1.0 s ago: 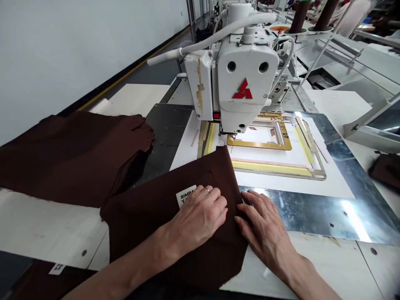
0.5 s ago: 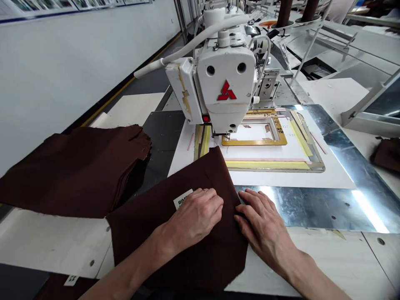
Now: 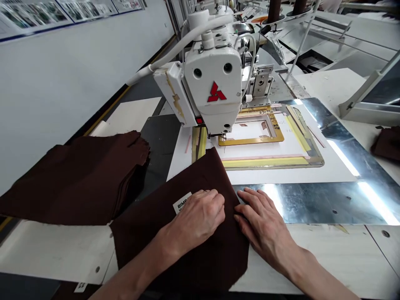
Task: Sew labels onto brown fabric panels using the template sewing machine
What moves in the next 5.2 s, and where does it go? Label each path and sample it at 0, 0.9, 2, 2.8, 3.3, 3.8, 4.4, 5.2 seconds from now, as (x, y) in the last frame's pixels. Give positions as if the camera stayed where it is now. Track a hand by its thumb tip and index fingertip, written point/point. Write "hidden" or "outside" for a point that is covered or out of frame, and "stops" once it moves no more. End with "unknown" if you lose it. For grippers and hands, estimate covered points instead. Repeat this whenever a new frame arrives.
brown fabric panel with white label: (186, 223) (190, 225) (188, 227) (190, 225) (190, 227) (195, 230) (190, 231) (187, 226)
left hand: (222, 206)/(219, 215) (214, 205)/(216, 213) (217, 217)/(226, 212) (208, 227)/(221, 219) (195, 215)/(203, 207) (172, 203)/(164, 189) (165, 204)/(162, 195) (156, 209)/(153, 221)

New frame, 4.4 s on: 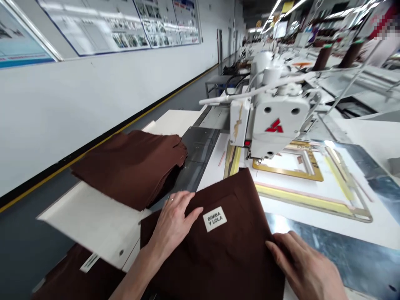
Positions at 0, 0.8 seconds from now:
left hand: (198, 205)/(196, 196) (199, 207)/(192, 218)

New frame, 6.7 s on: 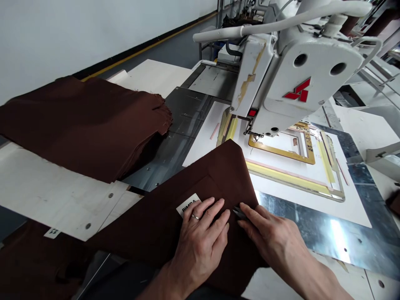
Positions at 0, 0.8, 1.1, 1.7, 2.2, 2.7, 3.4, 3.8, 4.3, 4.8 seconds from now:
brown fabric panel with white label: (199, 217) (199, 215) (199, 214) (201, 214) (208, 217) (215, 218) stops
left hand: (224, 224)/(233, 212) (225, 222)/(234, 211) (225, 223)/(235, 212) (228, 217)/(232, 214) (229, 215)/(230, 225) (228, 210)/(230, 219) (229, 211)/(231, 219) (225, 215)/(231, 219) (225, 216)/(231, 220) (225, 217)/(230, 223)
right hand: (245, 221)/(241, 205) (244, 219)/(241, 204) (245, 220)/(240, 204) (248, 220)/(241, 207) (251, 217)/(243, 208) (249, 222)/(243, 215) (246, 222)/(240, 218) (247, 225)/(243, 222) (248, 231)/(241, 224) (246, 226)/(244, 224)

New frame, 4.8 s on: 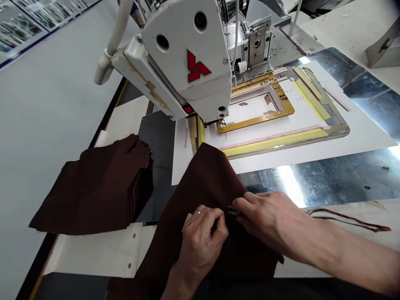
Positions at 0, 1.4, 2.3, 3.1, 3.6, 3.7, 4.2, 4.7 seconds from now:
black thread snips with cord: (236, 212) (236, 206) (233, 223) stops
left hand: (219, 216)/(225, 220) (217, 223)/(222, 229) (217, 224)/(223, 230) (218, 227)/(225, 231) stops
right hand: (243, 215)/(240, 214) (238, 211)/(240, 207) (240, 221)/(243, 230) (239, 222)/(242, 231) (244, 225)/(242, 232) (246, 228)/(242, 233) stops

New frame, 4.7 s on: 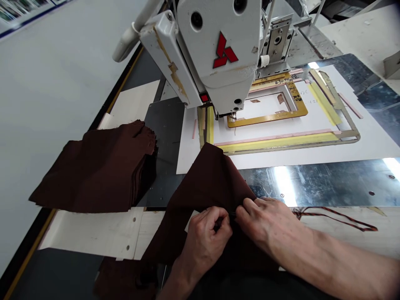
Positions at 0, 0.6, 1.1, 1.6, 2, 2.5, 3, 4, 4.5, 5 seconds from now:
brown fabric panel with white label: (211, 215) (212, 216) (212, 215) (213, 215) (208, 217) (206, 219) (205, 220) (209, 226) stops
black thread snips with cord: (237, 216) (237, 216) (236, 216) (240, 192) (238, 193) (230, 221) (229, 221) (239, 221) (239, 219) (239, 226)
left hand: (224, 217)/(229, 223) (223, 218)/(228, 223) (219, 218)/(224, 223) (228, 214)/(228, 222) (218, 222)/(220, 231) (219, 223)/(222, 228) (219, 223)/(222, 229) (222, 225)/(225, 235) (224, 230)/(226, 233) (224, 229)/(225, 235)
right hand: (249, 219)/(246, 224) (248, 217)/(246, 224) (246, 219)/(246, 224) (238, 203)/(238, 189) (236, 202)/(238, 187) (238, 222)/(240, 231) (238, 223)/(237, 230) (230, 230)/(239, 241) (234, 229)/(240, 240) (237, 232)/(242, 240)

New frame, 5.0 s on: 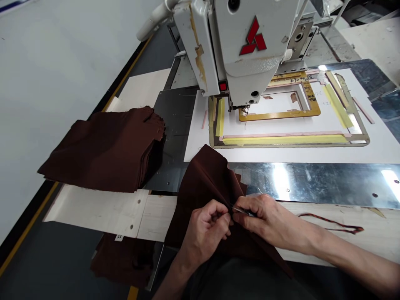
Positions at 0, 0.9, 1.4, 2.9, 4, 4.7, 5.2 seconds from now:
brown fabric panel with white label: (214, 211) (212, 211) (213, 207) (219, 207) (219, 212) (223, 213) (223, 212)
black thread snips with cord: (244, 212) (242, 213) (239, 212) (246, 201) (242, 208) (246, 211) (245, 206)
left hand: (229, 215)/(229, 220) (225, 217)/(226, 228) (228, 214)/(229, 224) (227, 217)/(229, 230) (233, 222)/(233, 232) (235, 221)/(227, 227) (233, 216)/(231, 227)
right hand: (241, 217)/(246, 225) (239, 215)/(248, 224) (247, 215)/(246, 216) (239, 208)/(242, 204) (229, 217)/(236, 225) (238, 220)/(240, 228) (248, 214)/(247, 214)

